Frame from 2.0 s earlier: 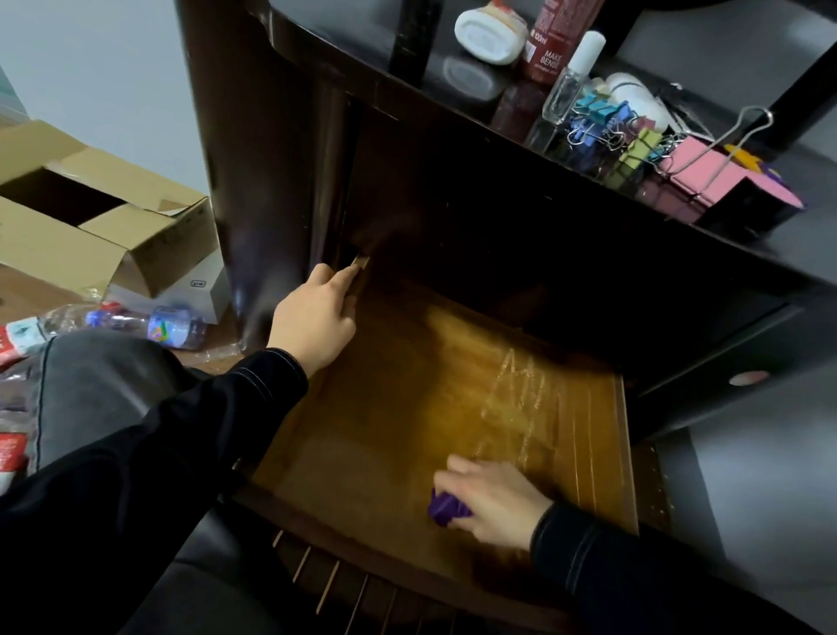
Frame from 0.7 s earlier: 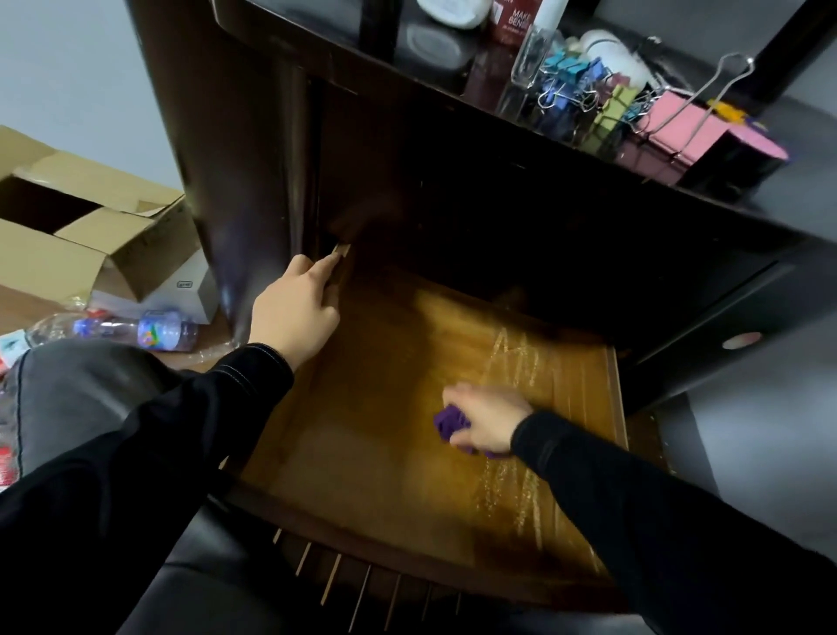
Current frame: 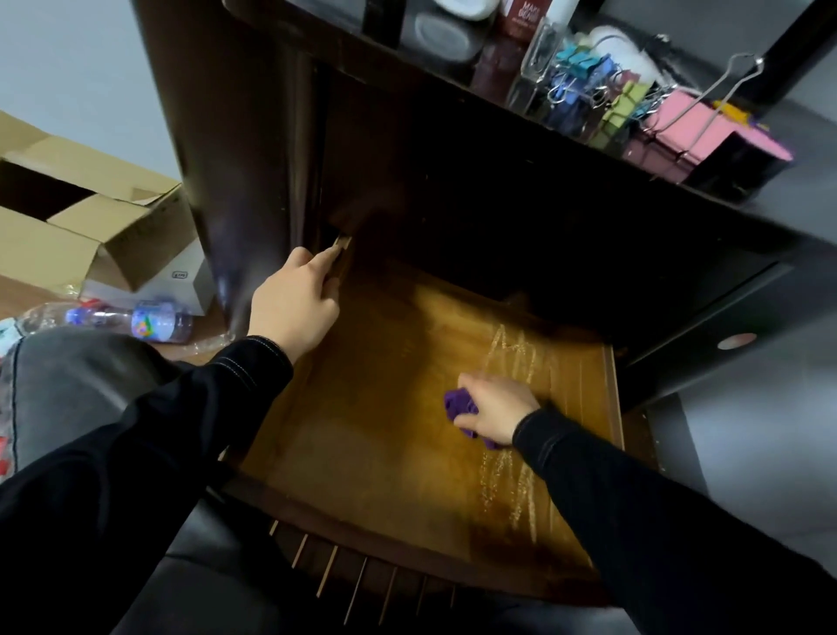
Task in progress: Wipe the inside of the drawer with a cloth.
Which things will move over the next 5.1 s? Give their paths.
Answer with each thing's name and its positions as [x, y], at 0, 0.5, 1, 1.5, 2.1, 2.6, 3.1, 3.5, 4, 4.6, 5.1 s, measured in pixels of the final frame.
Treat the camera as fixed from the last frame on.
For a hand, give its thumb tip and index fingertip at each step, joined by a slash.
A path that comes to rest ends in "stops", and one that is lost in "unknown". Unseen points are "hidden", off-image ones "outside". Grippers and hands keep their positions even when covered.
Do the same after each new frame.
purple cloth: [463, 407] [469, 363] [450, 440] [482, 315] [488, 320] [472, 391] [487, 335] [468, 407] [474, 384] [474, 350] [480, 399]
left hand: [331, 275]/[334, 238] [329, 276]/[332, 238] [332, 276]/[333, 238] [331, 278]/[333, 238] [331, 278]/[331, 239] [333, 276]/[333, 238] [333, 277]/[334, 240] [341, 304]/[347, 263] [491, 410]/[477, 352] [476, 365]/[475, 338] [482, 409]/[493, 393]
right hand: [453, 419]/[461, 399] [461, 371]/[469, 355] [442, 451]/[450, 435] [480, 326]/[488, 339] [489, 321]/[497, 326] [469, 398]/[477, 382] [487, 340]/[495, 337] [456, 408]/[467, 402] [480, 359]/[476, 361] [578, 392]/[603, 360] [574, 396]/[595, 368]

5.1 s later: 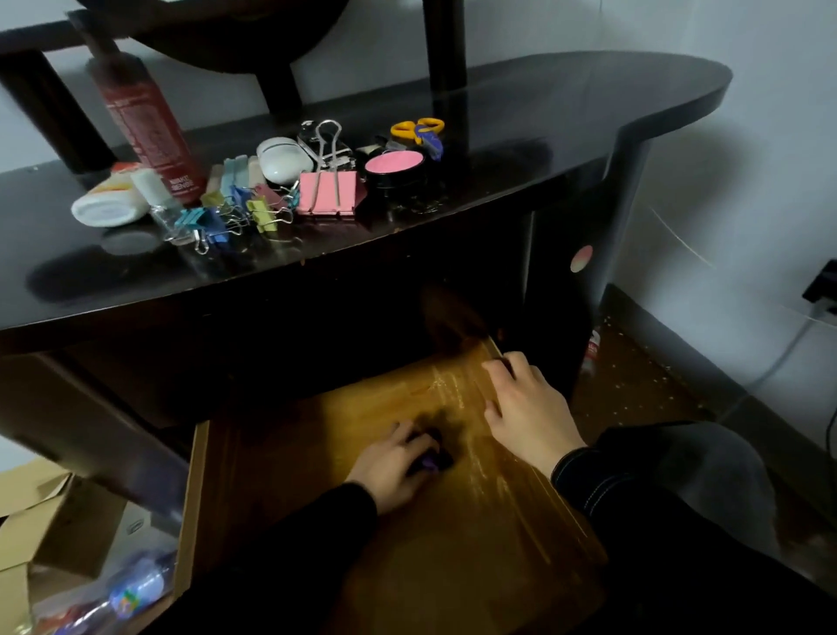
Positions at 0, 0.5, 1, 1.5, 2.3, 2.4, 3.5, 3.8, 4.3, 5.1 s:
purple cloth: [425, 457] [443, 502] [424, 398] [429, 422] [441, 412] [437, 381] [444, 414] [441, 394] [456, 435] [474, 452]
left hand: [431, 467]/[434, 442] [448, 518]/[453, 490] [427, 402]/[423, 385] [430, 431]/[436, 410] [437, 417]/[447, 399] [436, 387]/[443, 370] [431, 431]/[442, 404] [432, 398]/[443, 382] [441, 448]/[453, 423] [464, 462]/[476, 433]

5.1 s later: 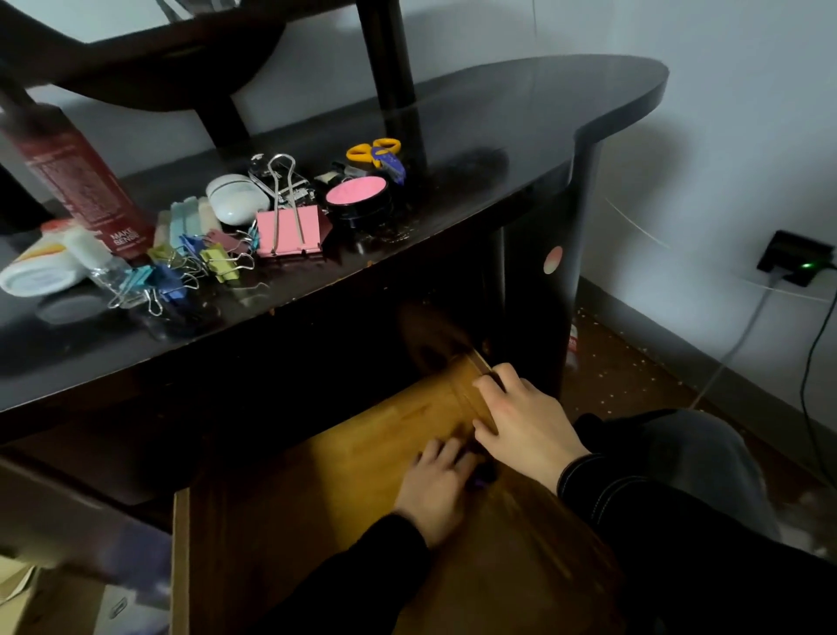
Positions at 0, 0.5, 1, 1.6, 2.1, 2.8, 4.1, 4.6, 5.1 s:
purple cloth: [476, 471] [455, 394] [458, 403] [478, 495] [482, 513] [505, 607] [539, 614] [544, 609] [502, 552]
left hand: [467, 484]/[475, 451] [446, 401]/[445, 382] [449, 421]/[450, 388] [467, 499]/[479, 470] [476, 528]/[476, 491] [489, 626]/[501, 580] [516, 628]/[556, 604] [517, 626]/[556, 597] [488, 566]/[518, 538]

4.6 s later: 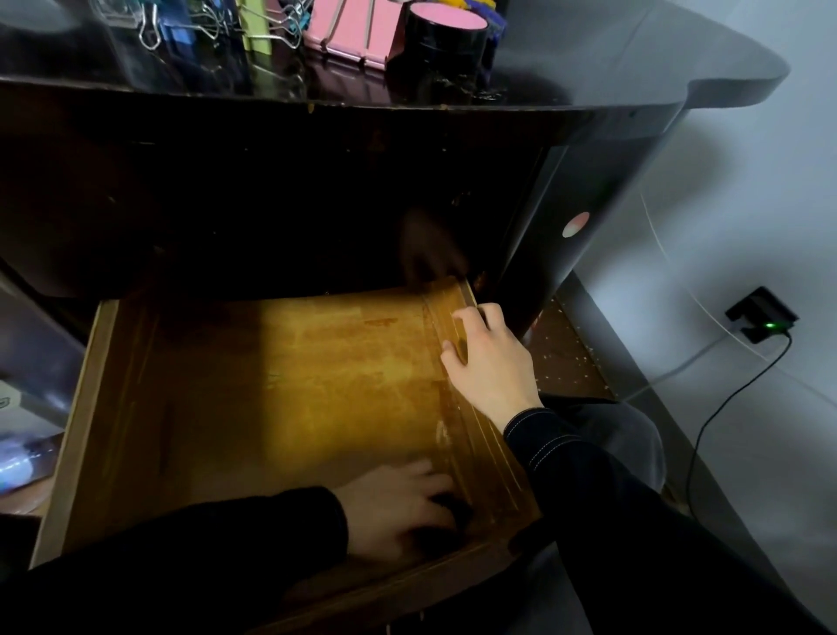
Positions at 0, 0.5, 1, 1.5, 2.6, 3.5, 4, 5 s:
purple cloth: [442, 522] [422, 467] [401, 392] [417, 362] [437, 511] [434, 409] [448, 512] [452, 438]
left hand: [414, 529]/[456, 516] [405, 475]/[440, 461] [398, 394]/[415, 372] [409, 365]/[425, 343] [417, 520]/[452, 501] [423, 406]/[447, 383] [424, 508]/[463, 495] [439, 447]/[463, 424]

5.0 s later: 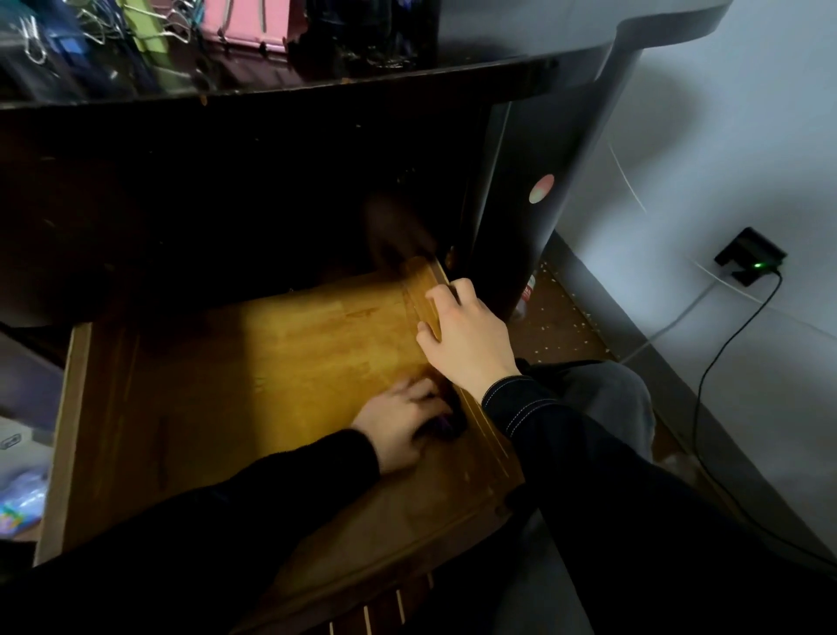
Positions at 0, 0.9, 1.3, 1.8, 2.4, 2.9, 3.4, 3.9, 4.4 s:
purple cloth: [442, 418] [460, 483] [422, 348] [449, 423] [446, 466] [308, 360] [231, 424] [233, 430] [208, 525]
left hand: [429, 428]/[452, 402] [445, 491]/[475, 472] [417, 354]/[425, 329] [431, 435]/[458, 410] [428, 472]/[456, 454] [307, 336]/[340, 308] [225, 389]/[266, 396] [170, 396]/[239, 418] [110, 415]/[85, 395]
right hand: [423, 321]/[436, 298] [420, 305]/[430, 296] [419, 305]/[430, 296] [421, 304]/[430, 297] [420, 307]/[430, 297] [392, 325]/[382, 298] [236, 390]/[254, 381] [216, 458]/[202, 414] [177, 520]/[165, 515]

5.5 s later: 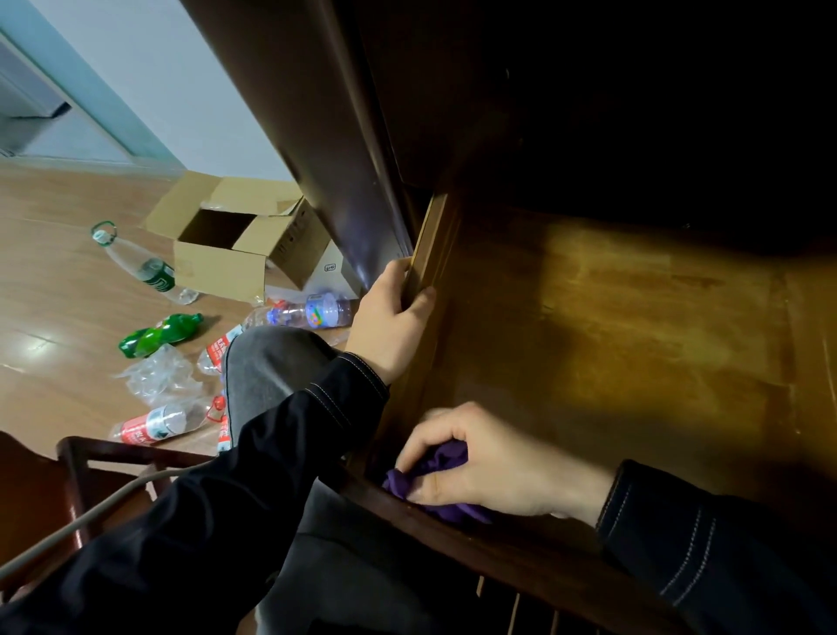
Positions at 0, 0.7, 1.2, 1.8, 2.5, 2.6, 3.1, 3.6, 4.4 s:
purple cloth: [437, 481] [431, 460] [468, 480] [444, 488] [472, 495] [461, 478] [567, 460] [541, 514] [557, 519]
left hand: [432, 286]/[427, 267] [432, 287]/[426, 267] [429, 288]/[416, 258] [432, 291]/[416, 262] [429, 289]/[417, 261] [428, 290]/[418, 263] [526, 326]/[533, 292] [513, 374]/[531, 337] [520, 368]/[528, 338]
right hand: [403, 487]/[394, 473] [396, 476]/[387, 466] [448, 501]/[436, 490] [420, 502]/[410, 483] [440, 508]/[430, 492] [449, 505]/[436, 488] [526, 462]/[517, 445] [505, 534]/[491, 513] [529, 545]/[510, 527]

